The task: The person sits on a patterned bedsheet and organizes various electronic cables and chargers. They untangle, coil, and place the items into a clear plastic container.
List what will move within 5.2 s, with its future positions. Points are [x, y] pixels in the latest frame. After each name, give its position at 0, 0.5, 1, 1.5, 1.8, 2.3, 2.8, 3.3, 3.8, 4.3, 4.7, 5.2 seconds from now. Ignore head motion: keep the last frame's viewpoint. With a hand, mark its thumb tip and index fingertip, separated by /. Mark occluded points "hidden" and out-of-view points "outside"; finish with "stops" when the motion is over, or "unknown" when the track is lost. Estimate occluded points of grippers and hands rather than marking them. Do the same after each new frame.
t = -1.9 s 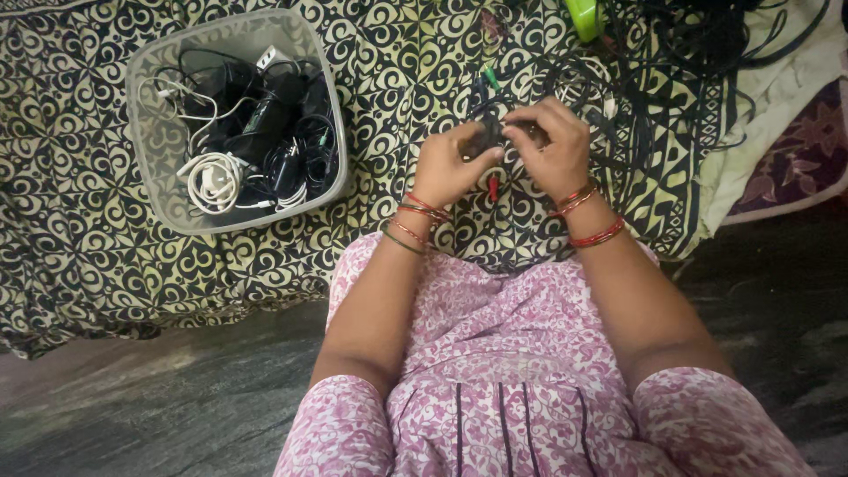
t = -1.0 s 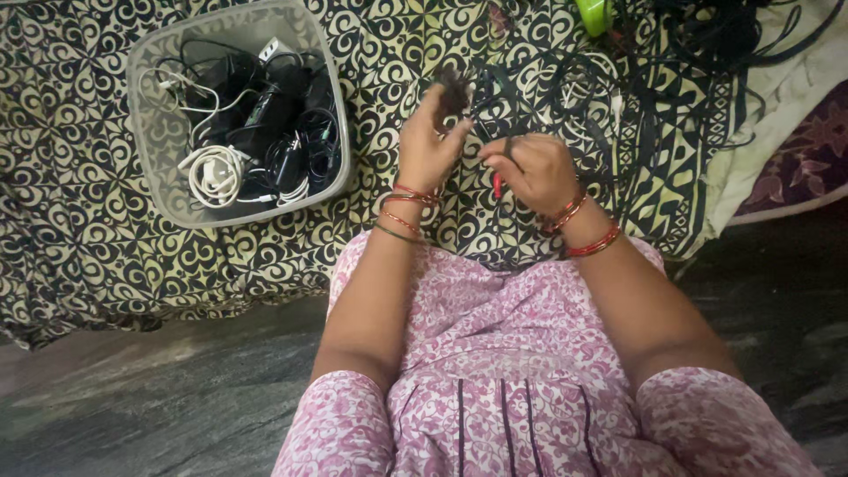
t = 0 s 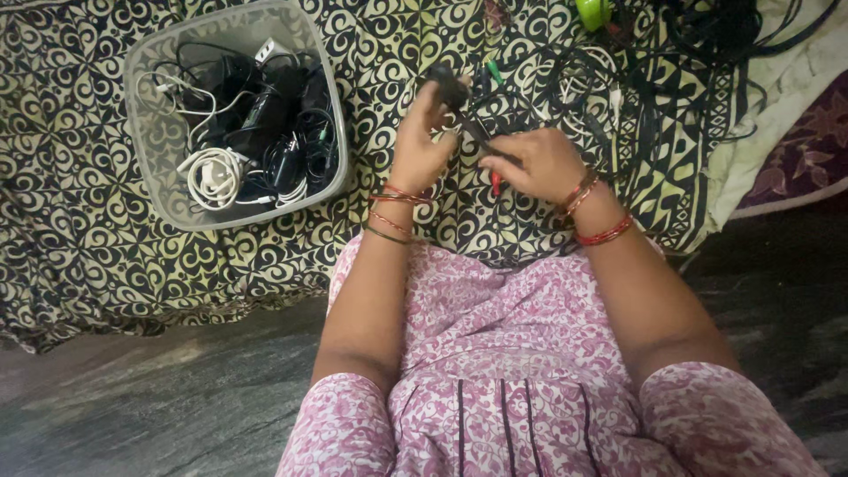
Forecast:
flat black cable: [449, 90] [515, 139] [477, 107] [474, 110] [490, 136] [457, 138] [434, 125] hidden hidden hidden hidden hidden
long flat black cable: [588, 90] [588, 90] [588, 90] [588, 90] [588, 90] [588, 90] [588, 90] [588, 90] [602, 112] [620, 127] [613, 147] [611, 141]
left hand: [458, 132]/[453, 76] [504, 172]/[520, 149] [482, 128]/[492, 100] [458, 119]/[481, 94] [459, 138]/[494, 127] [433, 107]/[450, 130] [454, 104]/[453, 112] [329, 111]/[305, 107] [375, 118]/[337, 78] [384, 161]/[315, 121] [383, 164]/[310, 128] [416, 182]/[342, 149]
right hand: [488, 160]/[492, 153] [524, 111]/[528, 109] [496, 134]/[484, 120] [490, 145]/[499, 115] [490, 176]/[493, 104] [456, 171]/[469, 127] [455, 173]/[470, 125] [506, 103]/[528, 52] [561, 83]/[573, 58] [635, 94]/[641, 84] [612, 121]/[618, 110] [575, 117]/[596, 91]

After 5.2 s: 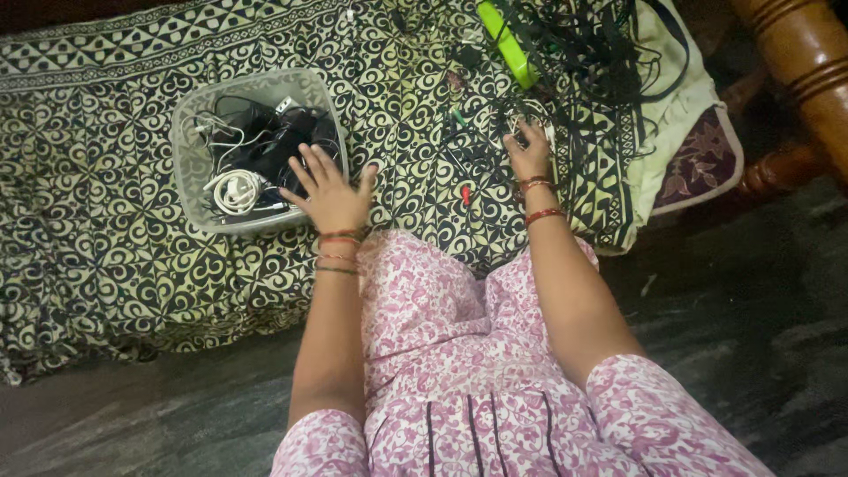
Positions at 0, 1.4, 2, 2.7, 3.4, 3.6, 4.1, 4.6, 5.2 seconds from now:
long flat black cable: [522, 133] [386, 81] [440, 90] [487, 144] [462, 116] [473, 120] [455, 96] [478, 118] [433, 81]
left hand: [375, 170]/[315, 142] [345, 86]/[374, 87] [379, 78]/[432, 86] [328, 93]/[347, 114] [418, 93]/[425, 105] [410, 82]/[418, 95] [429, 112]/[422, 127] [384, 79]/[375, 104] [414, 102]/[426, 88]
right hand: [506, 136]/[520, 116] [425, 126]/[424, 110] [453, 105]/[450, 102] [640, 100]/[657, 106] [480, 102]/[491, 90] [590, 56]/[632, 62] [474, 83]/[470, 88] [698, 83]/[681, 74] [442, 98]/[433, 86]

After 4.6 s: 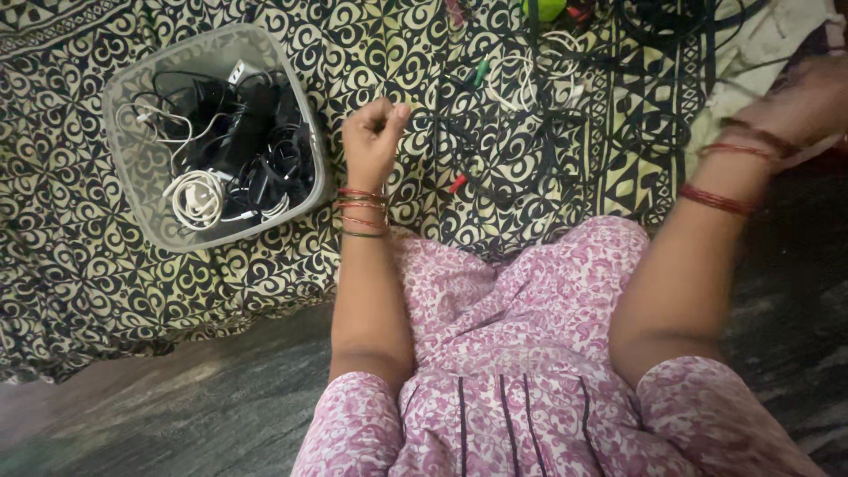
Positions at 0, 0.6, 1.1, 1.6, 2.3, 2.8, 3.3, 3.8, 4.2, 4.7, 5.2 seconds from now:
long flat black cable: [530, 133] [472, 105] [457, 129] [489, 128] [496, 130] [482, 124] [491, 134] [439, 131] [372, 117] [471, 116] [442, 101]
left hand: [407, 101]/[398, 131] [449, 132]/[463, 109] [455, 124]/[458, 99] [484, 146]/[492, 122] [484, 149]/[491, 129] [471, 141]/[481, 120] [487, 147]/[482, 128] [414, 124]/[427, 134] [352, 110]/[360, 128] [458, 111]/[464, 104] [443, 110]/[444, 90]
right hand: outside/[824, 38] [482, 110]/[469, 93] [469, 152]/[472, 145] [497, 117]/[492, 115] [496, 111]/[497, 111] [489, 134]/[480, 114] [498, 130]/[498, 86] [613, 90]/[609, 49] [687, 57]/[781, 12] [520, 108]/[528, 51] [466, 150]/[472, 148]

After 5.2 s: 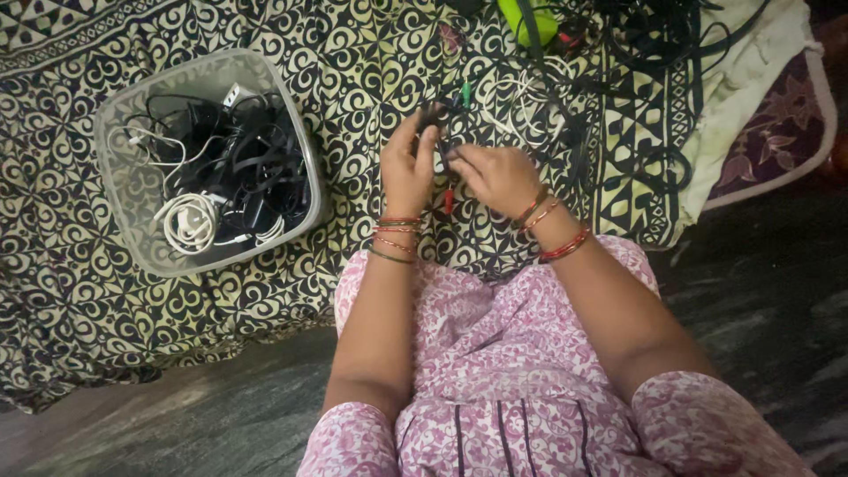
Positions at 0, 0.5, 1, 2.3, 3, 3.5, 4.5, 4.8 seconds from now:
long flat black cable: [432, 119] [485, 146] [459, 134] [390, 120] [473, 161] [459, 146] [461, 138] [449, 150]
left hand: [433, 128]/[433, 109] [483, 170]/[483, 147] [461, 148]/[470, 134] [391, 131]/[397, 110] [467, 172]/[490, 156] [471, 156]/[455, 137] [439, 136]/[453, 152] [423, 131]/[445, 159]
right hand: [457, 167]/[463, 165] [491, 149]/[503, 138] [483, 134]/[473, 130] [474, 190]/[468, 181] [489, 161]/[480, 161] [491, 147]/[488, 143] [460, 154]/[461, 120] [457, 162]/[453, 136]

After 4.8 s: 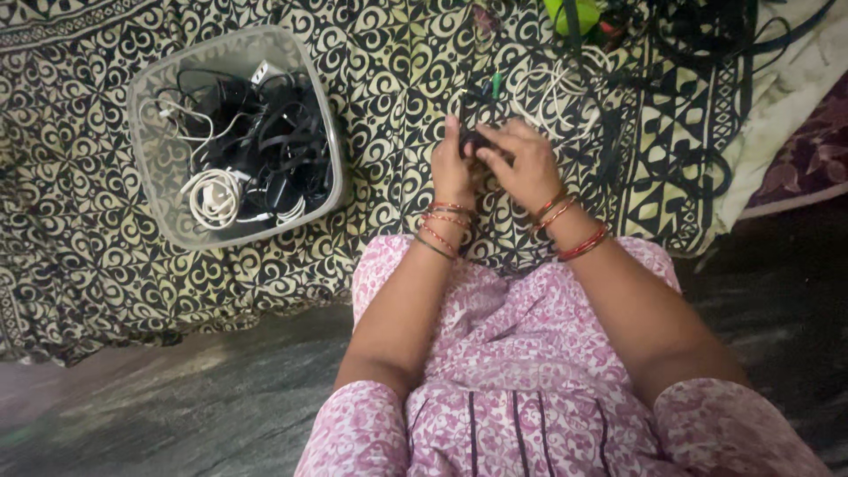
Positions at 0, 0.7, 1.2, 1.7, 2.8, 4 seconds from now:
long flat black cable: [474, 140] [472, 142] [464, 144] [460, 138] hidden [273, 64]
black audio cable with green and red plugs: [484, 109] [484, 109] [484, 109] [484, 109] [484, 109] [434, 128]
left hand: [448, 120]/[468, 150] [449, 120]/[470, 139] [432, 114]/[460, 132] [475, 117]/[472, 115] [293, 56]/[266, 46] [353, 107]/[378, 99]
right hand: [482, 154]/[479, 126] [480, 150]/[486, 134] [473, 153]/[483, 141] [475, 154]/[475, 130] [487, 138]/[499, 136] [514, 125]/[517, 113]

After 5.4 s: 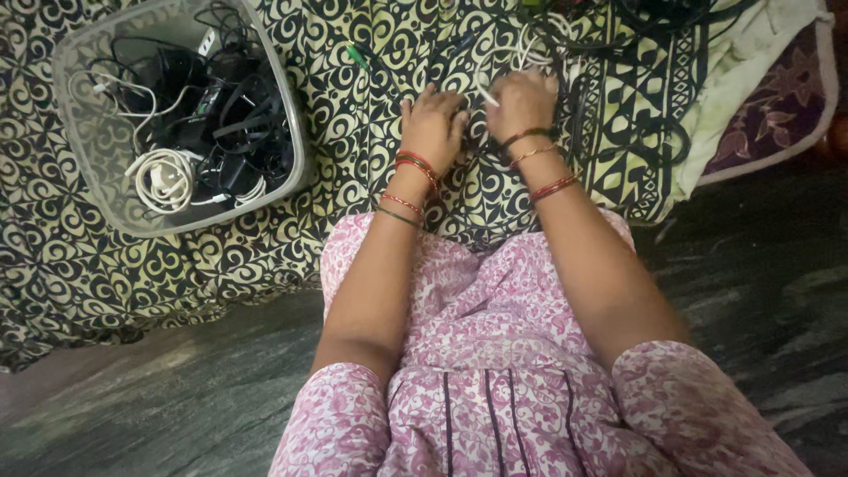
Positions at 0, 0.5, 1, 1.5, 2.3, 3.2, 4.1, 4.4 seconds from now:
white charging cable: [522, 60] [509, 66] [487, 64] [449, 111] [479, 133] [490, 132] [490, 131] [444, 90]
left hand: [465, 115]/[461, 96] [422, 87]/[438, 91] [427, 100]/[444, 100] [420, 102]/[428, 71] [475, 144]/[502, 140] [475, 142]/[499, 132] [478, 151]/[482, 144] [365, 95]/[388, 110]
right hand: [486, 101]/[490, 93] [466, 93]/[471, 62] [517, 91]/[503, 38] [441, 150]/[440, 142] [506, 100]/[509, 100] [499, 103]/[500, 94] [517, 91]/[523, 84] [583, 68]/[587, 35]

